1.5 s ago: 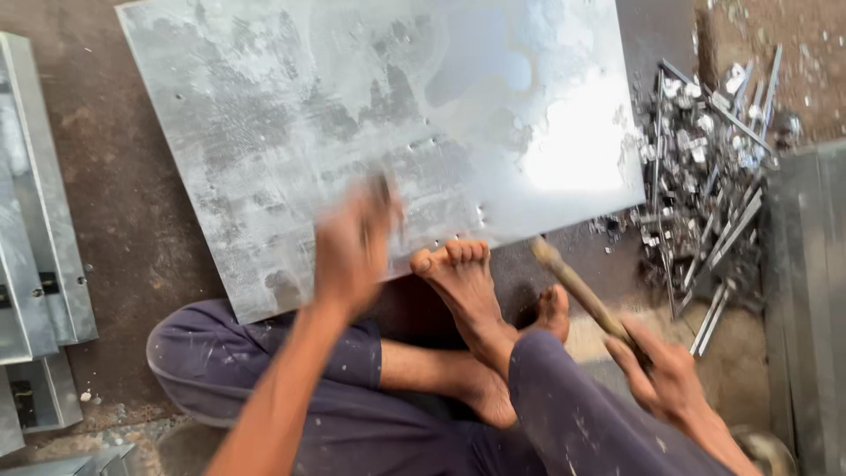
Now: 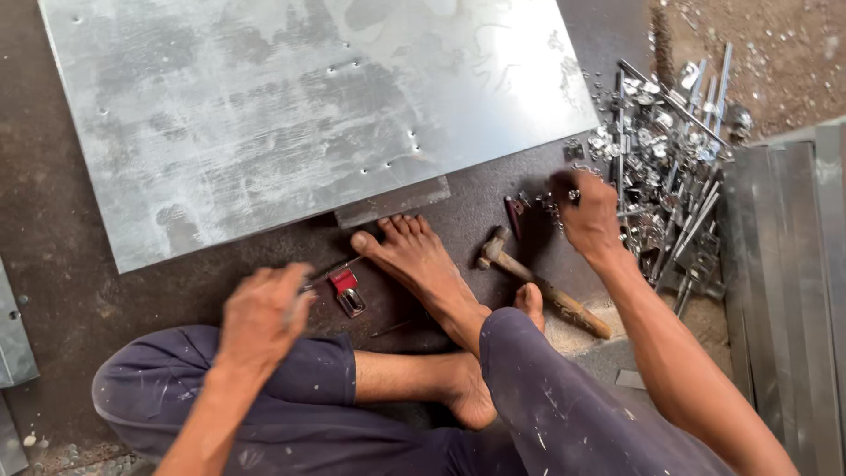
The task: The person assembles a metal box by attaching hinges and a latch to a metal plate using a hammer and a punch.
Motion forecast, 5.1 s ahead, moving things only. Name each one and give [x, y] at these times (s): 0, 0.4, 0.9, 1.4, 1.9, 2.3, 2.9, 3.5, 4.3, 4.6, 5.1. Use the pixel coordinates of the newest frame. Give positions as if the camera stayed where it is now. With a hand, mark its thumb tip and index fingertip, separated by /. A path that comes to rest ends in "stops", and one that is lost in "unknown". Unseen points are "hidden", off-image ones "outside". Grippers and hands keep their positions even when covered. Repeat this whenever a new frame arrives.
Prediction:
galvanized metal panel with rim: [317, 93] [317, 93] [317, 93] [317, 93] [317, 93] [317, 93] [299, 10] outside [237, 28] [242, 14] [235, 58]
rectangular steel anvil block: [393, 202] [393, 202] [393, 202] [393, 202] [393, 202] [393, 202] [393, 202] [393, 202] [394, 206] [372, 217] [384, 181]
small shiny latch catch: hidden [222, 292] [406, 214] [410, 238] [407, 243] [384, 160] [385, 142] hidden hidden hidden hidden
left hand: [303, 299]/[301, 272] [224, 307]/[224, 295] [414, 243]/[416, 218] [407, 260]/[407, 242] [397, 260]/[400, 235] [369, 159]/[366, 155] [269, 202]/[280, 204] [298, 148]/[316, 130] [313, 124]/[328, 126] [274, 104]/[300, 104] [314, 158]/[323, 156]
right hand: [554, 183]/[553, 176] [555, 193]/[551, 183] [425, 239]/[425, 228] [446, 230]/[437, 219] [417, 237]/[414, 222] [395, 150]/[399, 141] [381, 202]/[376, 149] outside [386, 178]/[385, 147] [376, 250]/[378, 143] [461, 113]/[442, 107]

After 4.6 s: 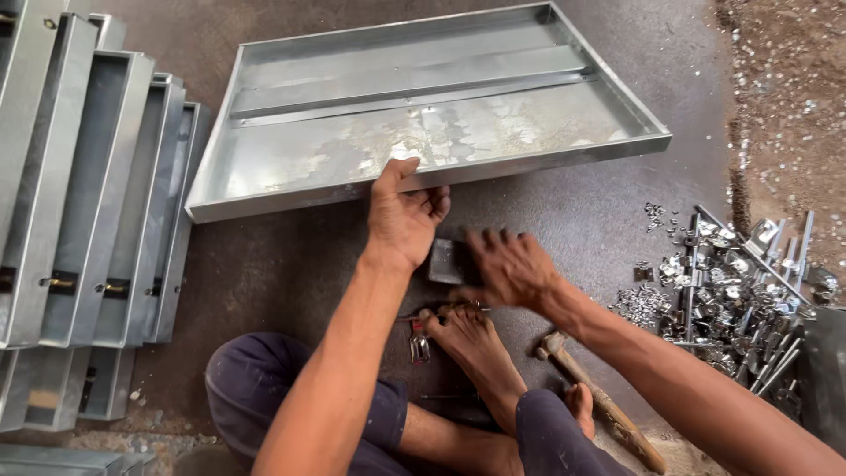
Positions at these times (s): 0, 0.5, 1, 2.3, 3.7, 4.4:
wooden-handled hammer: [595, 397] [595, 397] [595, 397] [508, 269] [590, 155] [602, 228]
galvanized metal panel with rim: [416, 108] [395, 134] [401, 152] [406, 172] [441, 133] [464, 135]
rectangular steel anvil block: [452, 260] [471, 246] stops
left hand: [412, 163]/[425, 168] [421, 208]/[427, 209] [454, 268]/[455, 263] [450, 257]/[435, 240] [472, 241]/[464, 242] [457, 239]/[450, 223]
right hand: [449, 288]/[469, 208] [537, 197]/[522, 193] [559, 237]/[562, 235] [539, 315]/[544, 334] [561, 217]/[579, 222] [592, 304]/[586, 307]

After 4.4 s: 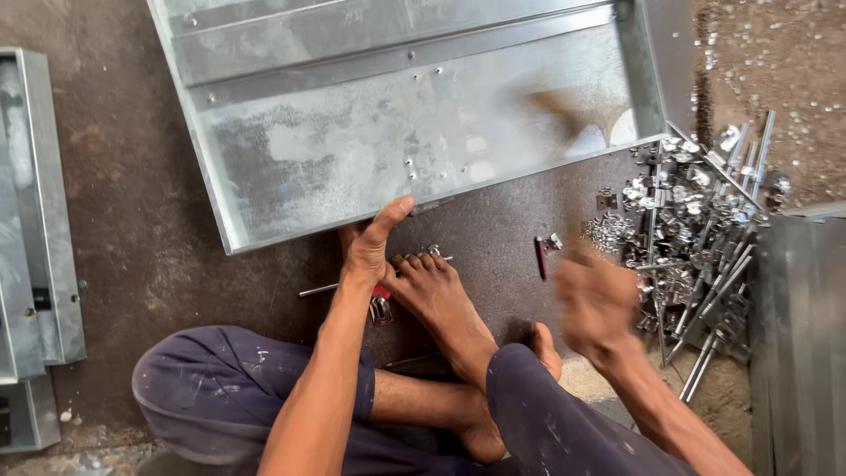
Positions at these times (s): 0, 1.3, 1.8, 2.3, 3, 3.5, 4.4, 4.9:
wooden-handled hammer: [571, 185] [556, 306] stops
galvanized metal panel with rim: [410, 79] [406, 115] [406, 115] [406, 115] [406, 115] [406, 115] outside outside
small shiny bolt guide bracket: [553, 242] [519, 236] [512, 253] [513, 255] [512, 246] [504, 264] [441, 20] outside
left hand: [409, 207]/[399, 188] [518, 240]/[522, 231] [510, 262]/[505, 244] [510, 266]/[510, 259] [510, 264]/[509, 259] [493, 267]/[498, 258] outside outside
right hand: [559, 267]/[552, 269] [582, 252]/[585, 238] [579, 251]/[583, 242] [577, 244]/[580, 240] [526, 264]/[526, 255] [513, 271]/[510, 258] [463, 61]/[473, 34] outside

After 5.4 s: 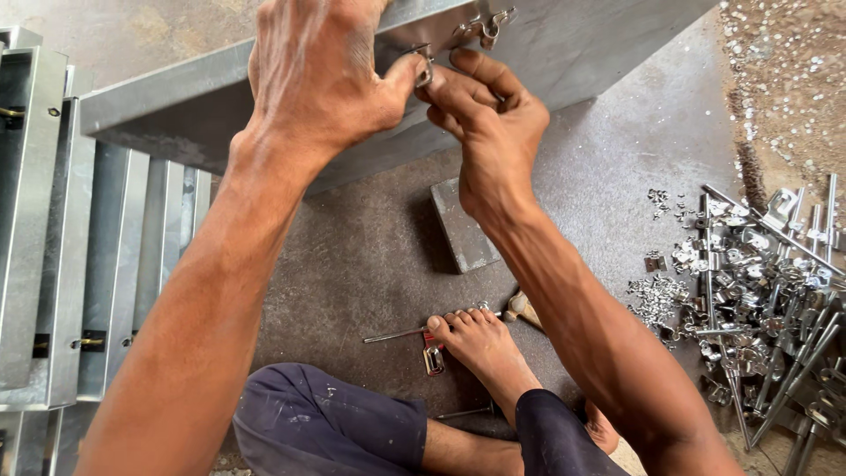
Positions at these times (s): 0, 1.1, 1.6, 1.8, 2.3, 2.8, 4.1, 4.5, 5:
wooden-handled hammer: [526, 311] [526, 311] [526, 311] [526, 311] [536, 331] [542, 352] [697, 441] [579, 353] [568, 349]
galvanized metal panel with rim: hidden [459, 213] [460, 175] [454, 184] [426, 189] [451, 191] [457, 198] [448, 196] [463, 156]
dark red pen-like tool: hidden hidden hidden hidden [574, 309] [598, 317] stops
right hand: [437, 80]/[456, 54] [501, 273]/[507, 280] [507, 251]/[509, 255] [537, 259]/[548, 255] [571, 352]/[586, 323] [598, 412]/[595, 388] [574, 390]/[579, 375] [617, 401]/[631, 399] [431, 223]/[427, 209]

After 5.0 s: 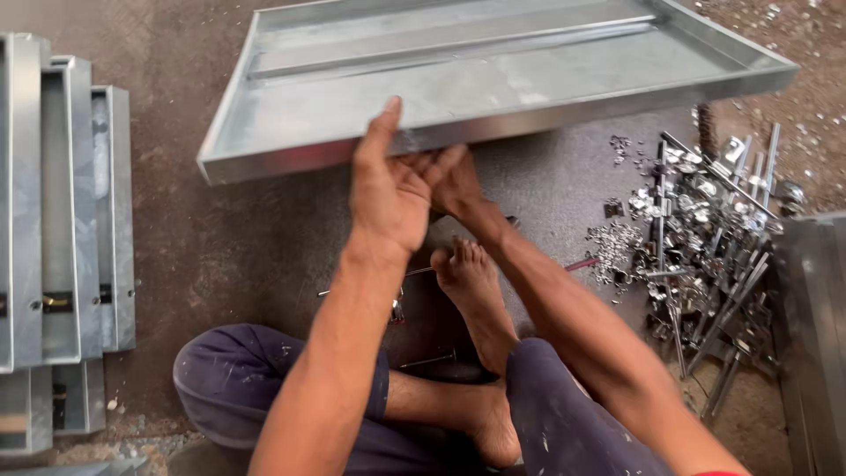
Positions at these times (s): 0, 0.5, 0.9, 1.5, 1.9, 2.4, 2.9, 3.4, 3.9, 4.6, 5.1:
wooden-handled hammer: [543, 291] [534, 283] [525, 264] [509, 225] [623, 197] [495, 229] [611, 217] [536, 271] [548, 256] stops
galvanized metal panel with rim: [469, 66] [444, 100] [448, 95] [440, 112] [440, 109] [445, 100] [444, 92] [428, 117] [359, 25] [454, 77] [466, 122]
sliding latch bolt with hasp: [403, 278] [403, 278] [403, 278] [403, 278] [403, 278] [403, 278] [403, 278] [403, 278] [403, 278] [369, 248] [323, 256]
small shiny latch catch: hidden hidden hidden hidden hidden hidden hidden hidden hidden [348, 74] [382, 134]
small shiny bolt guide bracket: hidden hidden hidden hidden hidden hidden hidden hidden hidden [330, 53] [363, 113]
left hand: [391, 123]/[411, 122] [416, 205]/[436, 220] [296, 168]/[293, 191] [340, 211]/[311, 203] [340, 212]/[312, 201] [344, 210]/[314, 200] [342, 205]/[316, 195] [342, 214]/[293, 160] [312, 103]/[296, 35] [374, 225]/[393, 237] [334, 266]/[340, 249]
right hand: [416, 165]/[412, 152] [486, 207]/[484, 185] [553, 297]/[568, 282] [543, 290]/[537, 299] [550, 271]/[540, 281] [532, 282]/[538, 290] [572, 290]/[562, 292] [558, 315]/[568, 321] [461, 287]/[457, 268] [544, 171]/[509, 180] [520, 256]/[504, 268]

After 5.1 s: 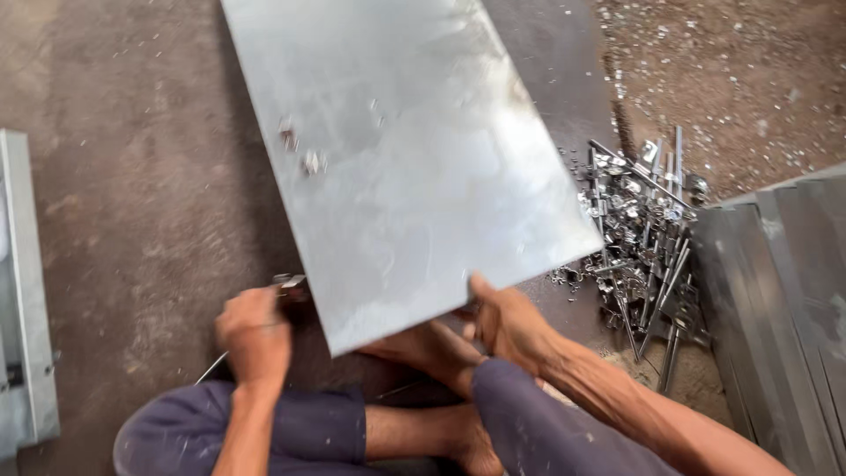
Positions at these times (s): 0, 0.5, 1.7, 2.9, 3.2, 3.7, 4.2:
galvanized metal panel with rim: [403, 145] [364, 200] stops
sliding latch bolt with hasp: [264, 311] [229, 282] [211, 298] [310, 205] [314, 198] [317, 195] [294, 197]
small shiny latch catch: [312, 161] [276, 254] [276, 254] [276, 254] [276, 254] [276, 254] hidden
small shiny bolt guide bracket: [287, 136] [254, 215] stops
left hand: [280, 309]/[284, 290] [237, 269]/[231, 261] [254, 269]/[254, 261] [366, 197]/[365, 189] [359, 188]/[355, 185] [358, 186]/[353, 186] [356, 196]/[352, 180]
right hand: [476, 278]/[461, 289] [572, 196]/[574, 190] [527, 183]/[526, 174] [458, 261]/[455, 242] [401, 180]/[390, 172] [384, 185]/[376, 174] [466, 242]/[456, 230]

